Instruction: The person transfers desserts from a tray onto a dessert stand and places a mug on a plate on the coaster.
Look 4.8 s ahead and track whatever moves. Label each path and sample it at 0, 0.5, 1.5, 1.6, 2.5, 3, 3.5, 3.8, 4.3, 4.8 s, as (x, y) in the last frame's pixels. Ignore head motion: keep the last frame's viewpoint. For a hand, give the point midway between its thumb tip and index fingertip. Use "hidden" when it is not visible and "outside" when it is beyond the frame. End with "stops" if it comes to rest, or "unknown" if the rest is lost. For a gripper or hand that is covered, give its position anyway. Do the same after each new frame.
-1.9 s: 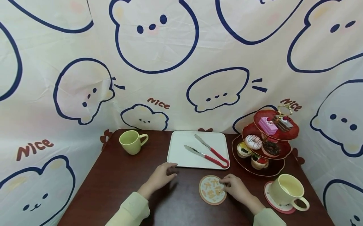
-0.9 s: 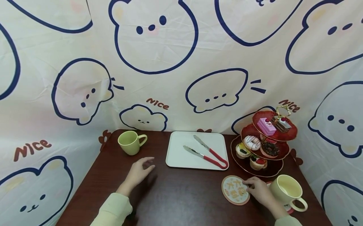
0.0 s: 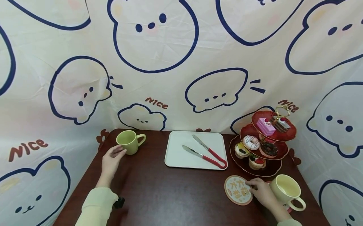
green mug: (128, 143) (128, 143) (128, 142) (128, 142) (127, 142) (126, 142) (125, 142) (125, 142) (130, 144) (140, 143)
left hand: (119, 147) (114, 145) (121, 141) (122, 141) (122, 142) (121, 142) (119, 141) (120, 142) (125, 142) (135, 141)
right hand: (243, 186) (243, 187) (244, 187) (244, 187) (244, 186) (243, 186) (243, 184) (241, 184) (238, 177) (236, 173)

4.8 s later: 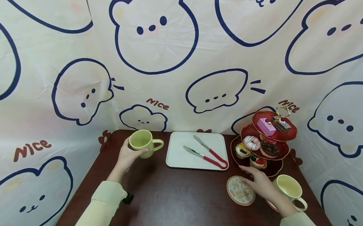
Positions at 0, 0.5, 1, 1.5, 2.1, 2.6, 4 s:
green mug: (142, 144) (153, 144) (164, 149) (177, 156) (192, 163) (201, 168) (220, 172)
left hand: (136, 142) (147, 143) (160, 148) (172, 155) (187, 163) (196, 169) (193, 161)
right hand: (237, 173) (233, 170) (229, 167) (224, 167) (214, 172) (210, 180) (231, 183)

